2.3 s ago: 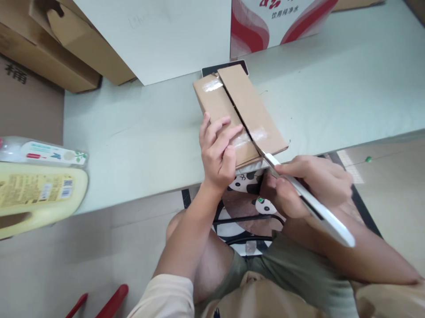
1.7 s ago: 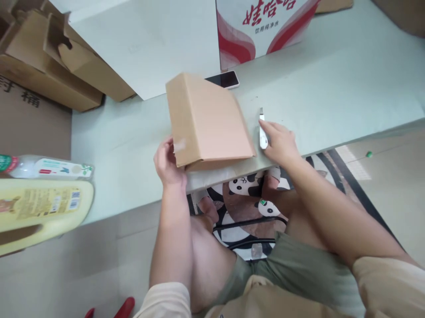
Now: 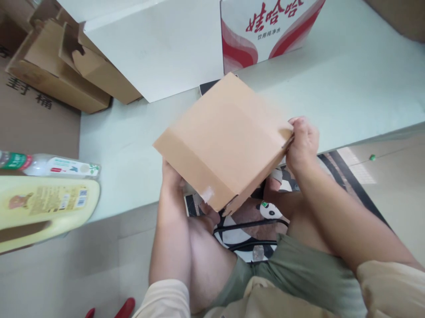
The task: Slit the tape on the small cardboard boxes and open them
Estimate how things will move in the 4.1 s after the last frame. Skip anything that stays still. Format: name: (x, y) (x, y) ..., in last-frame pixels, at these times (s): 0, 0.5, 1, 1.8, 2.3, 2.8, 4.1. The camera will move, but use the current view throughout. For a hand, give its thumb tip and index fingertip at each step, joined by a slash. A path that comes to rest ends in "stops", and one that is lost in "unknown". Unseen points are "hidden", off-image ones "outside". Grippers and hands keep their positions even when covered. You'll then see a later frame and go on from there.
white utility knife: hidden hidden hidden (253, 134) (253, 134) (228, 132) hidden
small brown cardboard box: (224, 141) (211, 129) (250, 130) (420, 101) outside hidden hidden
right hand: (297, 117)/(286, 131) (281, 122)/(266, 126) (311, 109)/(270, 126) (424, 138)/outside (307, 96)/(313, 110) (241, 140)/(245, 139) unknown

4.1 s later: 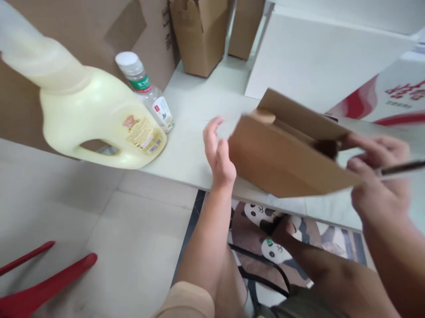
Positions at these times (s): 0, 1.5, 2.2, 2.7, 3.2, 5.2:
small brown cardboard box: hidden (314, 177) (327, 190) (329, 189) (336, 194) (348, 186)
left hand: (223, 137)/(225, 124) (310, 166)/(291, 163) (318, 175)/(302, 169) (329, 197)/(308, 177) (333, 197)/(308, 165) (334, 222)/(321, 212)

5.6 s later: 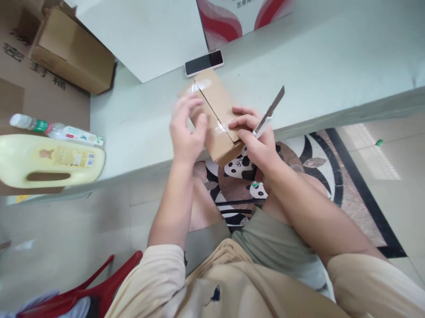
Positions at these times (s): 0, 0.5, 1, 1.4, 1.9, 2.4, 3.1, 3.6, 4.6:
white utility knife: (263, 125) (302, 117) (277, 101) (285, 133) (255, 158) (251, 161) (255, 162) (293, 130) (239, 124)
small brown cardboard box: (214, 117) (214, 122) (214, 122) (214, 121) (213, 119) (213, 119) (213, 119) (212, 119) (192, 133)
left hand: (205, 117)/(204, 108) (201, 135)/(214, 121) (201, 135)/(213, 121) (202, 135)/(213, 120) (201, 135)/(214, 121) (202, 136)/(214, 121) (203, 137)/(214, 123) (201, 136)/(211, 121) (172, 170)/(175, 152)
right hand: (240, 133)/(230, 130) (269, 109)/(264, 115) (269, 109)/(275, 98) (260, 131)/(255, 121) (239, 150)/(235, 147) (236, 154)/(228, 152) (240, 151)/(234, 154) (280, 116)/(281, 119) (225, 135)/(229, 113)

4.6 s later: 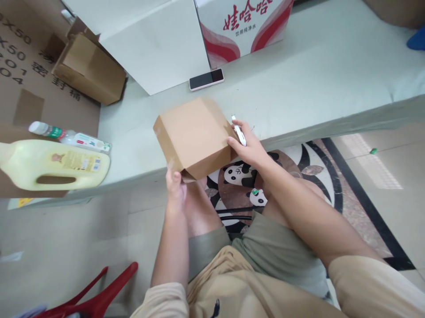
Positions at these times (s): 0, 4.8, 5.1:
white utility knife: (238, 132) (251, 120) (243, 123)
small brown cardboard box: (196, 139) (179, 149) (177, 154)
left hand: (176, 173)/(179, 157) (154, 173)/(161, 167) (152, 175)/(158, 170)
right hand: (226, 141)/(230, 122) (241, 135)/(244, 118) (235, 139)/(233, 122)

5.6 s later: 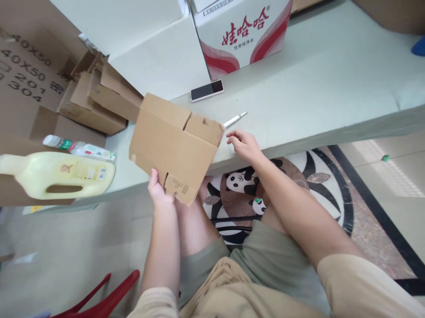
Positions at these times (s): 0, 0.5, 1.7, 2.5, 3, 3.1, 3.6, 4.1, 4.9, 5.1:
white utility knife: (234, 120) (234, 120) (234, 120) (225, 119) (140, 112) (137, 109) (123, 94) (212, 101) (275, 134) (265, 139)
small brown cardboard box: (174, 147) (213, 108) (247, 14) stops
small brown cardboard box: (120, 93) (120, 93) (120, 93) (120, 93) (120, 93) (120, 93) (123, 89) (173, 118) (215, 121) (214, 122)
left hand: (154, 166)/(162, 160) (189, 124)/(193, 124) (184, 125)/(190, 130) (146, 139)/(149, 142) (142, 142)/(140, 145) (142, 141)/(141, 144) (140, 142)/(141, 145) (117, 153)/(120, 151) (160, 126)/(171, 117) (157, 130)/(169, 120)
right hand: (231, 138)/(225, 138) (236, 123)/(240, 122) (282, 69)/(283, 88) (215, 126)/(221, 123) (140, 119)/(136, 117) unknown

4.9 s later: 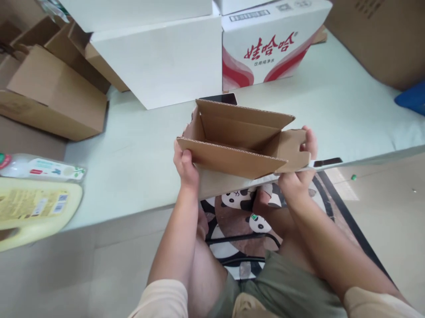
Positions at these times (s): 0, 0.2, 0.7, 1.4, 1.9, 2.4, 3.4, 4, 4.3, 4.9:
white utility knife: (312, 165) (313, 174) (299, 171) (280, 176) (288, 163) (292, 161) (293, 154) (271, 192) (293, 196) (264, 218)
small brown cardboard box: (239, 141) (242, 144) (233, 148) (230, 146) (231, 146) (231, 145) (215, 137) (225, 131) (238, 143) (217, 157)
left hand: (183, 148)/(191, 133) (186, 156)/(193, 140) (181, 163)/(195, 156) (179, 165)/(194, 166) (187, 152)/(191, 144) (193, 151)/(189, 139) (169, 146)/(173, 138) (196, 146)/(211, 165) (217, 162)/(215, 180) (186, 149)/(185, 137)
right hand: (283, 160)/(307, 129) (288, 164)/(295, 135) (275, 161)/(270, 142) (263, 173)/(265, 161) (270, 160)/(269, 141) (282, 153)/(286, 130) (281, 147)/(273, 137) (255, 190)/(246, 161) (268, 192)/(255, 169) (248, 207)/(231, 202)

